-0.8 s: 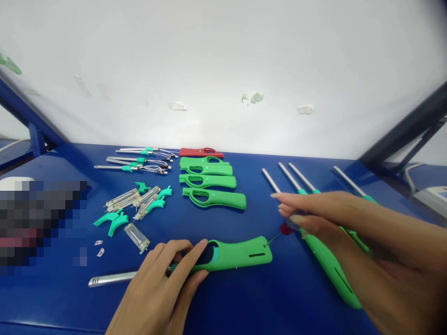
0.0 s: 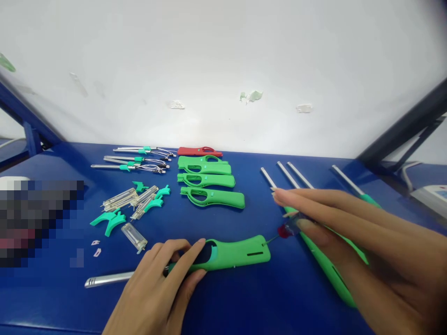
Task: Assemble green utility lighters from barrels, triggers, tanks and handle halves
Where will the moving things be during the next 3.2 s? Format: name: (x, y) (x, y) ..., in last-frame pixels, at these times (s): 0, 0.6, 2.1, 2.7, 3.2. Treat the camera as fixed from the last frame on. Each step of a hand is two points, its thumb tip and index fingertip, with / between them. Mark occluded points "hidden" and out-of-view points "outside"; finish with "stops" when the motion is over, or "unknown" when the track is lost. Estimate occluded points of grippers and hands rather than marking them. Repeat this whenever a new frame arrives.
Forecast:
right hand: (269, 224)/(269, 198) (295, 219)/(282, 213) (288, 219)/(277, 207) (294, 219)/(280, 212) (293, 221)/(279, 213)

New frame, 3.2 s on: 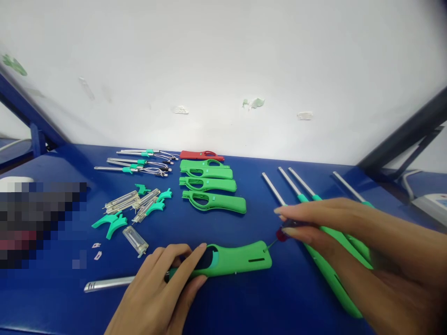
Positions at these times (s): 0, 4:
assembled green utility lighter: (211, 262) (310, 227)
screwdriver with red and clear handle: (283, 234) (364, 201)
green handle half, hollow base: (214, 204) (237, 203)
green handle half, cover: (216, 200) (228, 197)
left hand: (198, 277)/(205, 248) (234, 198)/(238, 201)
right hand: (295, 228)/(282, 220) (365, 202)/(362, 198)

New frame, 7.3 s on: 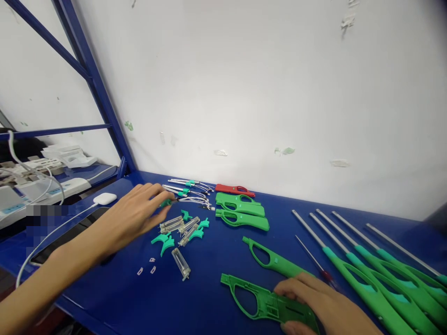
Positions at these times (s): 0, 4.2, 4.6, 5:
metal barrel with teal collar and wires: (169, 201) (215, 296) stops
left hand: (172, 211)/(174, 202) (191, 298)/(239, 298) stops

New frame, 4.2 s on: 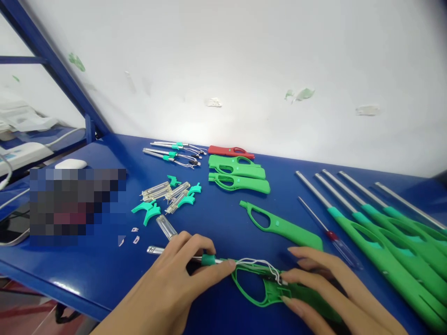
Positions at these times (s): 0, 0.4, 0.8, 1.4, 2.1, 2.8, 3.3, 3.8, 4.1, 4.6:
teal plastic trigger: (186, 200) (186, 200) (186, 200) (186, 200) (186, 200) (186, 200) (186, 200) (186, 200) (188, 202) (258, 290)
left hand: (181, 265)/(234, 263) (183, 263)/(235, 262) (182, 263)/(236, 262) (180, 263)/(236, 264) (180, 263)/(236, 261) (182, 262)/(236, 263) (192, 263)/(238, 261) (180, 200)/(177, 198) (178, 202)/(175, 205) (228, 256)/(231, 279)

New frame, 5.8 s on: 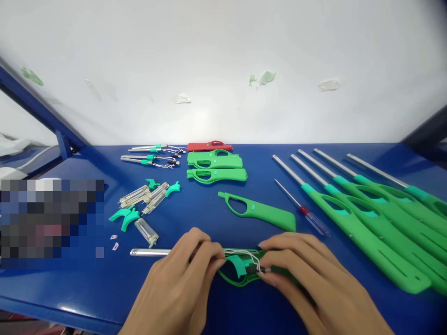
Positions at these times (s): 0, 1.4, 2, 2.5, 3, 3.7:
left hand: (210, 256)/(221, 260) (224, 246)/(234, 255) (229, 244)/(234, 256) (234, 265)/(239, 257) (235, 266)/(244, 257) (234, 269)/(242, 258)
right hand: (267, 265)/(260, 266) (258, 266)/(256, 257) (277, 265)/(261, 267) (275, 268)/(266, 271) (275, 268)/(268, 273) (256, 256)/(262, 259)

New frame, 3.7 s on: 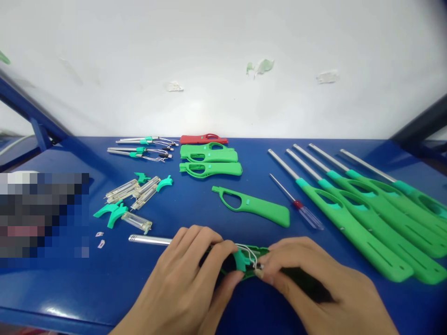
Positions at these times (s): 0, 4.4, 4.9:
green handle half, hollow base: (259, 263) hidden (235, 266)
metal barrel with teal collar and wires: (191, 244) (179, 252) (179, 252)
teal plastic trigger: (241, 260) (226, 267) (226, 267)
clear plastic fuel tank: (137, 221) (106, 210) (139, 242)
left hand: (228, 264)/(236, 253) (109, 206)/(123, 207) (142, 242)/(148, 236)

